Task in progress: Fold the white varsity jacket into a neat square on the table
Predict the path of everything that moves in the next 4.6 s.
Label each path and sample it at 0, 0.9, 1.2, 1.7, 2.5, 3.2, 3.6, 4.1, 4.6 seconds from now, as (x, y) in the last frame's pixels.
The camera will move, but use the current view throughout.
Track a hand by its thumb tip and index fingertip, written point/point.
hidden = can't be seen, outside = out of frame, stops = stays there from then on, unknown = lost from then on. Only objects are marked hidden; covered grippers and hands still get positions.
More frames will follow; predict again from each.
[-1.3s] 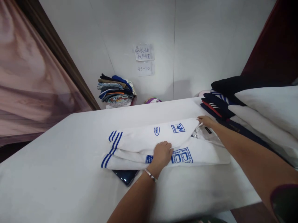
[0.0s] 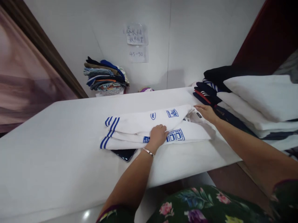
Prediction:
left hand: (168, 132)/(166, 131) (176, 136)/(175, 133) (174, 136)/(174, 134) (175, 137)/(174, 133) (168, 131)/(168, 132) (166, 130)/(167, 132) (169, 131)/(166, 132) (163, 122)/(163, 128) (161, 121)/(162, 125)
right hand: (196, 108)/(193, 108) (214, 131)/(211, 128) (213, 131)/(209, 128) (196, 140)/(189, 134) (179, 141)/(174, 134) (177, 137)/(172, 132) (188, 123)/(183, 118) (186, 116)/(182, 114) (181, 116)/(180, 116)

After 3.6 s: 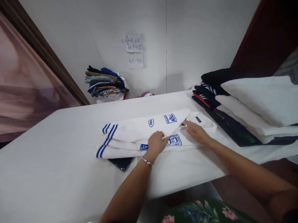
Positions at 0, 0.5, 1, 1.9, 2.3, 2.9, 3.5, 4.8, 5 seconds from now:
white varsity jacket with blue stripes: (157, 133) (158, 133) (158, 133) (157, 133) (157, 132) (157, 133) (157, 132) (174, 134) (171, 136)
left hand: (168, 138)/(165, 138) (161, 129)/(161, 134) (159, 127)/(160, 131) (166, 138)/(165, 141) (169, 140)/(166, 140) (173, 147)/(167, 140) (172, 142)/(167, 140) (181, 151)/(177, 142) (176, 145)/(173, 140)
right hand: (186, 129)/(181, 123) (184, 121)/(181, 118) (180, 121)/(179, 121) (177, 120)/(175, 110) (179, 125)/(178, 122) (207, 137)/(203, 129) (207, 139)/(204, 131) (193, 130)/(188, 118) (168, 128)/(164, 119)

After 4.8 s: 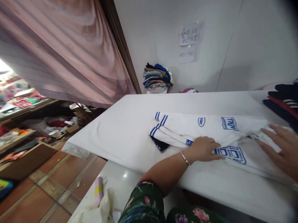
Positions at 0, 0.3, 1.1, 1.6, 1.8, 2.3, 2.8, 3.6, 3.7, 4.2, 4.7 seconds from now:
white varsity jacket with blue stripes: (219, 138) (215, 139) (211, 136) (208, 135) (205, 136) (202, 131) (206, 133) (203, 131) (204, 131) (208, 134) (208, 134)
left hand: (225, 160)/(220, 148) (219, 151)/(216, 144) (166, 121)/(162, 119) (165, 121)/(166, 115) (180, 121)/(183, 116) (159, 116)/(159, 114) (156, 119)/(156, 123) (164, 117)/(157, 113) (165, 121)/(157, 113) (157, 117)/(152, 104) (158, 113)/(154, 99)
right hand: (253, 143)/(250, 126) (214, 129)/(211, 118) (206, 131)/(205, 124) (180, 122)/(178, 116) (181, 123)/(179, 120) (184, 110)/(188, 109) (169, 115)/(170, 115) (165, 124)/(165, 120) (165, 124)/(165, 120) (188, 128)/(190, 120) (191, 131)/(192, 123)

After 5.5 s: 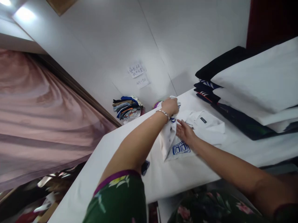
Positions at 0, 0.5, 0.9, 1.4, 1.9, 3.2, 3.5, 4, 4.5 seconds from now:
white varsity jacket with blue stripes: (187, 133) (191, 131) (190, 131) (193, 133) (193, 136) (188, 143) (188, 140) (189, 142) (188, 143)
left hand: (177, 109)/(177, 102) (189, 103)/(185, 104) (179, 131)/(175, 125) (173, 124)/(170, 121) (175, 122)/(171, 121) unknown
right hand: (181, 121)/(176, 120) (203, 116)/(196, 115) unknown

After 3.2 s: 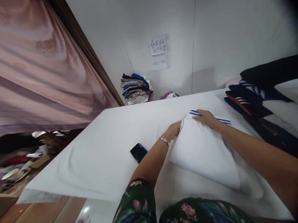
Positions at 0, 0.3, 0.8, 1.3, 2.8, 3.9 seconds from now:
white varsity jacket with blue stripes: (204, 151) (209, 149) (205, 150) (203, 150) (206, 147) (213, 145)
right hand: (194, 117)/(193, 114) (199, 112)/(199, 109) (192, 118)/(193, 113) (191, 119)/(192, 115) (249, 136)/(249, 135) (241, 119)/(227, 119)

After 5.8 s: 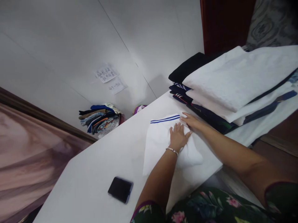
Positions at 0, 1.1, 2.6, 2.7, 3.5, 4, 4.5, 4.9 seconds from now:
white varsity jacket with blue stripes: (171, 144) (177, 144) (171, 146) (172, 146) (172, 148) (165, 154) (166, 154) (167, 148)
left hand: (191, 132)/(184, 125) (159, 133)/(154, 131) (154, 138)/(151, 136) (155, 142)/(151, 139) (150, 151)/(148, 150) (139, 153)/(136, 150) (148, 180)/(153, 179) (147, 159)/(144, 156)

